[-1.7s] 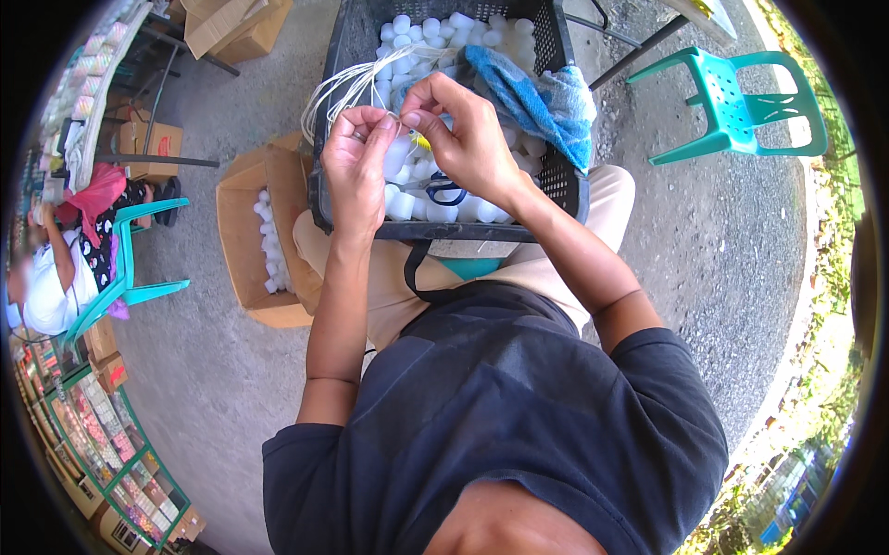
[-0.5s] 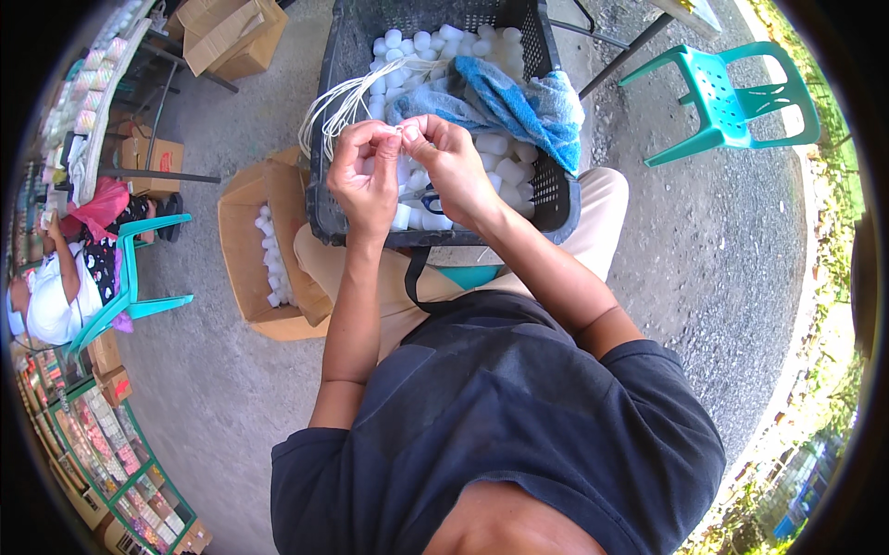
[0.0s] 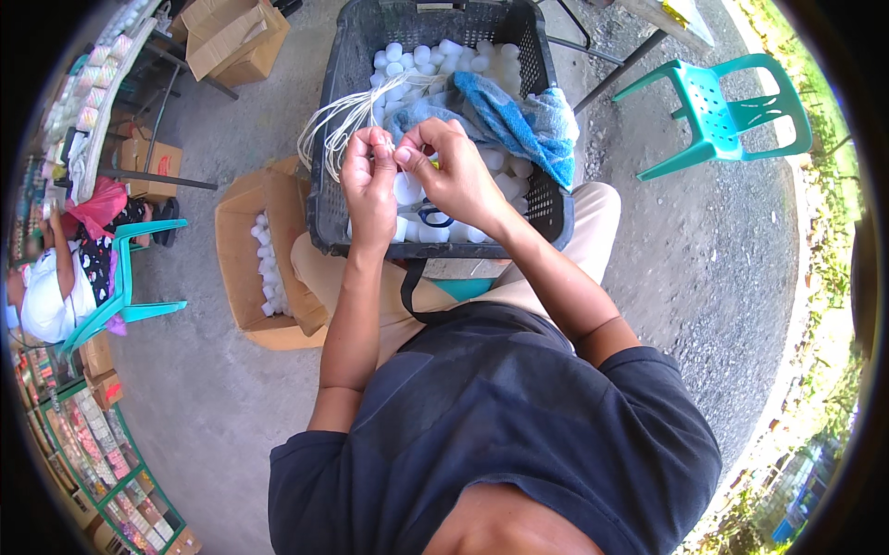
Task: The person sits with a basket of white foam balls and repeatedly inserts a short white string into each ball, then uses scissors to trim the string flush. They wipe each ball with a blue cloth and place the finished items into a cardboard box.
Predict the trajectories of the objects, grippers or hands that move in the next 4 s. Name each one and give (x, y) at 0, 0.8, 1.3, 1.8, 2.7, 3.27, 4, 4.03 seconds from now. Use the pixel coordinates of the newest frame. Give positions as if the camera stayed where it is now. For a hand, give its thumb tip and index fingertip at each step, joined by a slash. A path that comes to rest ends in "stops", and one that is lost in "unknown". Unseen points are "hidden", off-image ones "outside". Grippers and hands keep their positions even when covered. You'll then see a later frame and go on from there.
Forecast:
blue-handled scissors: (431, 214) (431, 214) (431, 214) (433, 210) (502, 96) (519, 99) (404, 212) (403, 211)
small white cylinder: (407, 186) (367, 132) (321, 130) (384, 124) (388, 175) (390, 169) (303, 142) (303, 143)
bundle of white strings: (344, 114) (336, 116) (367, 106) (344, 117) stops
left hand: (383, 140)/(390, 140) (364, 141)/(371, 118) (323, 140)/(328, 113) (392, 139)/(388, 103) (377, 179)/(396, 157) (385, 183)/(397, 150) (298, 154)/(304, 117) (299, 157)/(300, 120)
right hand: (401, 159)/(406, 157) (386, 154)/(386, 109) (398, 160)/(405, 113) (437, 207)/(435, 192) (452, 144)/(465, 63) (468, 138)/(463, 73) (402, 184)/(379, 222) (396, 180)/(374, 220)

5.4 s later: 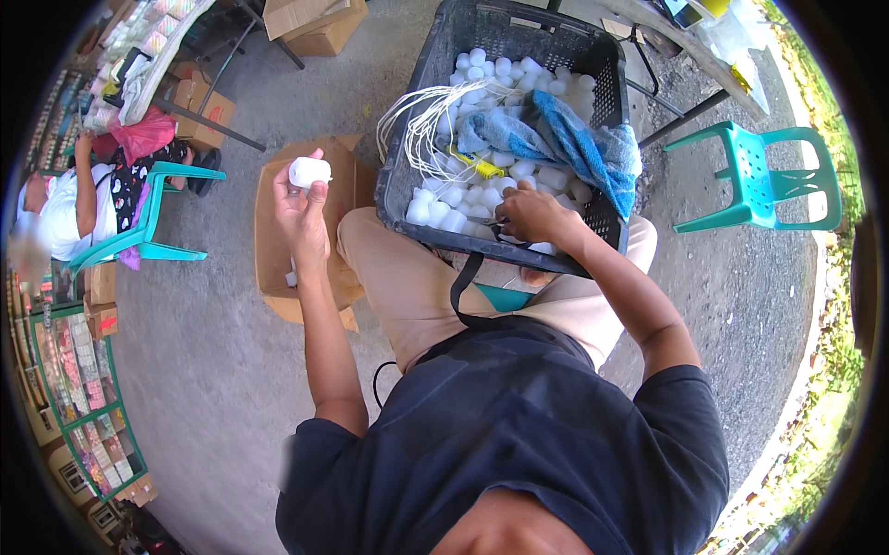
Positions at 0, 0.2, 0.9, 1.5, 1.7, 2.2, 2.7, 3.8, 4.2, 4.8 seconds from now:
blue-handled scissors: (507, 230) (508, 234) (493, 226) (574, 136) (576, 142) (560, 151) (544, 149) (523, 222) stops
blue cloth: (563, 142) (563, 142) (563, 142) (563, 142) (563, 142) (563, 142) (563, 142) (557, 130) (556, 107) (579, 117)
small white cylinder: (310, 172) (343, 159) (451, 165) (478, 161) (481, 163) (476, 159) (469, 152) hidden hidden hidden
left hand: (321, 178)/(297, 158) (342, 173)/(326, 135) (465, 184)/(448, 142) (493, 178)/(484, 141) (495, 179)/(485, 142) (489, 178)/(483, 145) (483, 171)/(476, 132) (375, 111)/(375, 111) (513, 196)/(534, 187) (543, 100)/(532, 83)
right hand: (501, 225)/(497, 209) (446, 195)/(442, 182) (500, 232)/(498, 217) (535, 161)/(552, 103) (535, 168)/(552, 107) (526, 173)/(536, 120) (522, 163)/(524, 119) (548, 71)/(553, 75) (595, 89)/(579, 81) (575, 113)/(566, 101)

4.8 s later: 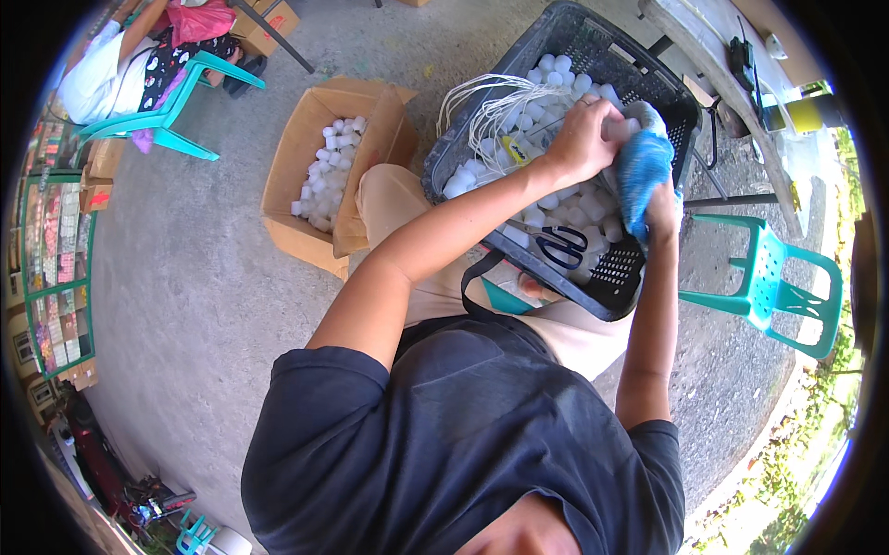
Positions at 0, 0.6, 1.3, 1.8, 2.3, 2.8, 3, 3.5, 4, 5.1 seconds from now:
blue cloth: (643, 166) (643, 175) (617, 170) (643, 193) (615, 168) (633, 191) stops
small white cylinder: (620, 130) (617, 144) (586, 123) (629, 152) (526, 36) (465, 112) (491, 147) (507, 129) (538, 145) (474, 140)
bundle of white strings: (493, 104) (493, 104) (493, 104) (493, 104) (493, 104) (493, 104) (534, 97) (544, 102) (566, 102) (521, 97)
left hand: (620, 138)/(617, 118) (613, 122)/(608, 127) (584, 100)/(593, 131) (636, 170)/(644, 150) (520, 31)/(516, 17) (482, 75)/(494, 87) (536, 133)/(537, 119) (541, 149)/(557, 134) (584, 133)/(576, 138) (495, 98)/(497, 109)
right hand: (640, 160)/(636, 146) (631, 158)/(630, 147) (604, 150)/(610, 138) (639, 154)/(638, 147) (642, 145)/(648, 134) (522, 174)/(517, 169) (565, 173)/(561, 168) (586, 168)/(583, 176) (609, 141)/(609, 138) (581, 93)/(575, 88)

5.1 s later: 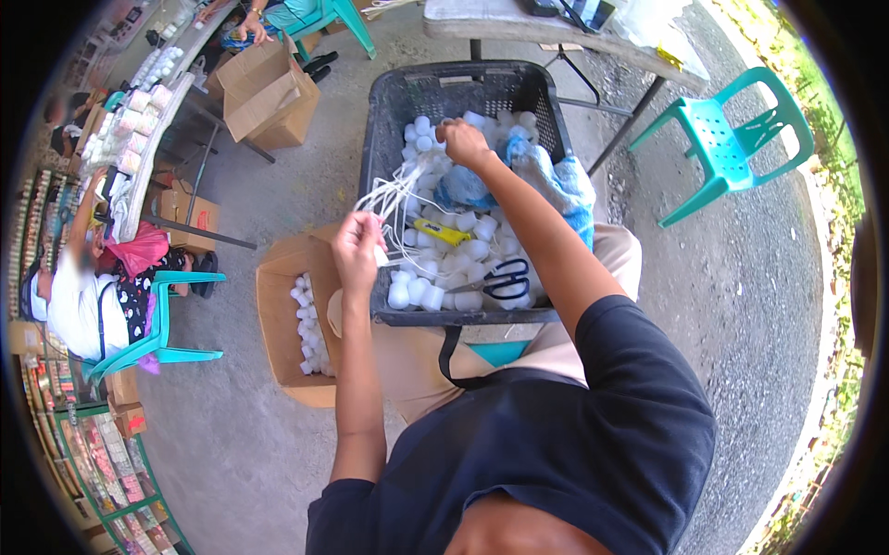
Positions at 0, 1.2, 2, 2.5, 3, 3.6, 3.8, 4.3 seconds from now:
small white cylinder: (378, 255) hidden hidden (382, 251) (447, 294) (411, 216) (415, 210) (417, 210)
bundle of white strings: (392, 194) (402, 184) (370, 205) (381, 203) (401, 200) (398, 191) stops
left hand: (370, 213)/(379, 219) (393, 223)/(399, 231) (389, 230)/(395, 234) (379, 210)/(387, 216) (469, 219)/(472, 228) (390, 202)/(417, 190) (384, 198)/(413, 194) (381, 201)/(408, 196)
right hand: (450, 140)/(444, 139) outside (294, 29)/(295, 30) (392, 166)/(393, 176) (478, 146)/(466, 146) (477, 200)/(470, 206) (471, 218)/(466, 229) (457, 221)/(454, 207)

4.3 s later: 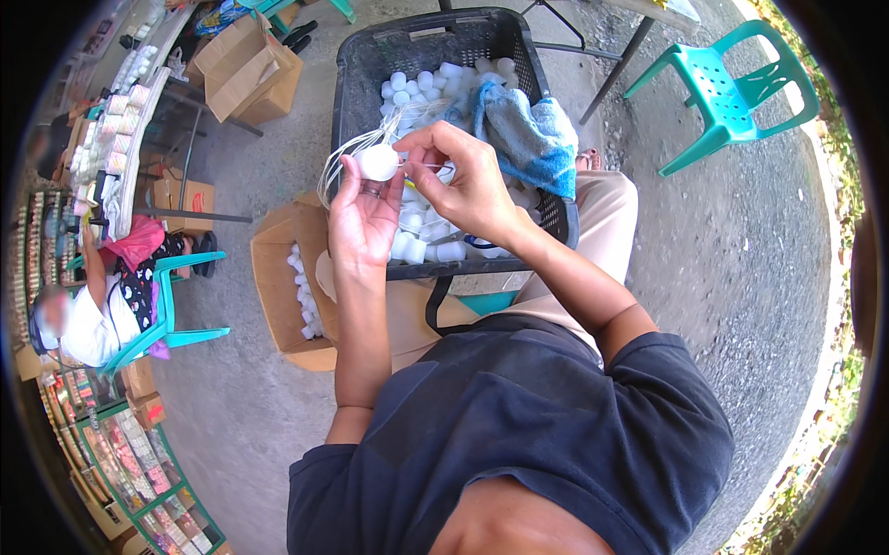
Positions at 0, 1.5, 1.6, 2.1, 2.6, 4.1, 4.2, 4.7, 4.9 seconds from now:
small white cylinder: (378, 162) (402, 196) (398, 194) (403, 199) (403, 198) (416, 202) (415, 205) (390, 165) (341, 176)
bundle of white strings: (353, 147) (348, 156) (349, 154) (359, 154) (365, 150) (365, 157) (365, 158) (352, 168) (371, 154)
left hand: (339, 158)/(369, 150) (406, 192)/(399, 178) (400, 186)/(394, 176) (400, 166)/(402, 166) (395, 164)/(393, 162) (395, 165)/(410, 166) (397, 167)/(411, 169) (384, 161)/(397, 134) (335, 185)/(348, 152)
right hand: (413, 168)/(408, 154) (417, 160)/(407, 160) (422, 146)/(418, 143) (425, 172)/(424, 167) (413, 174)/(412, 164) (416, 175)/(421, 173) (414, 176)/(418, 172) (411, 182)/(424, 174) (445, 198)/(443, 183)

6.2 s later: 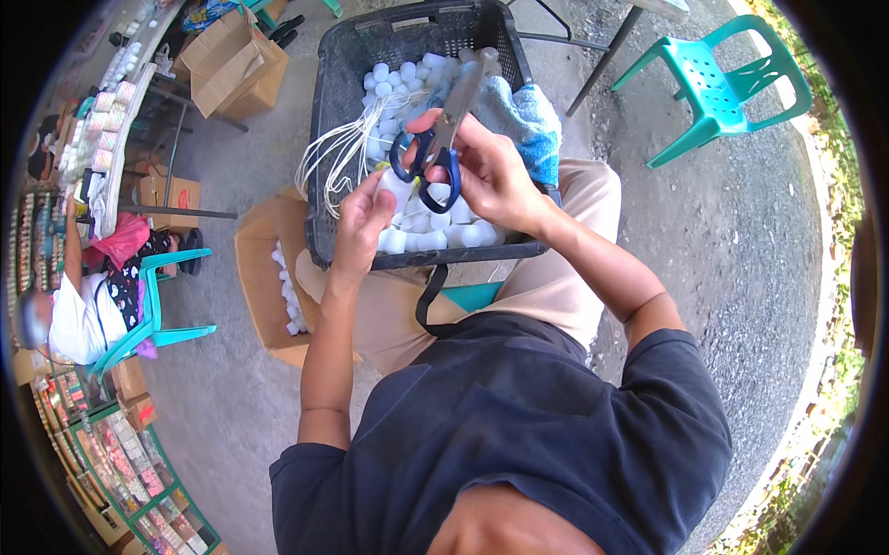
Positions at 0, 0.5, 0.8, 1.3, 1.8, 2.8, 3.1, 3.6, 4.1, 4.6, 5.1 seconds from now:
blue-handled scissors: (439, 144) (450, 136) (472, 113) (445, 130) (368, 216) (452, 216) stops
blue cloth: (517, 118) (517, 118) (517, 118) (517, 118) (517, 118) (504, 113) (456, 76) (473, 106) (437, 89) (449, 104) (476, 145)
small white cylinder: (393, 189) (399, 198) (393, 182) (321, 163) (285, 173) hidden hidden hidden hidden hidden hidden
small white cylinder: hidden hidden hidden hidden hidden hidden hidden (391, 133) (395, 84) (413, 72) (305, 181)
left hand: (388, 197)/(404, 180) (390, 194)/(405, 180) (392, 190)/(405, 173) (313, 169)/(338, 142) (271, 188)/(274, 158) (377, 165)/(379, 168) (430, 175)/(436, 151) (380, 129)/(389, 120) (378, 74)/(404, 77) (372, 65)/(417, 68) (278, 172)/(317, 170)
right hand: (440, 164)/(414, 125) (449, 163)/(421, 118) (455, 145)/(437, 90) (434, 150)/(424, 117) (366, 188)/(352, 222) (430, 111)/(432, 105) (475, 67)/(462, 66) (445, 117)/(435, 97) (415, 77)/(410, 76) (414, 40)/(411, 7) (371, 233)/(358, 240)

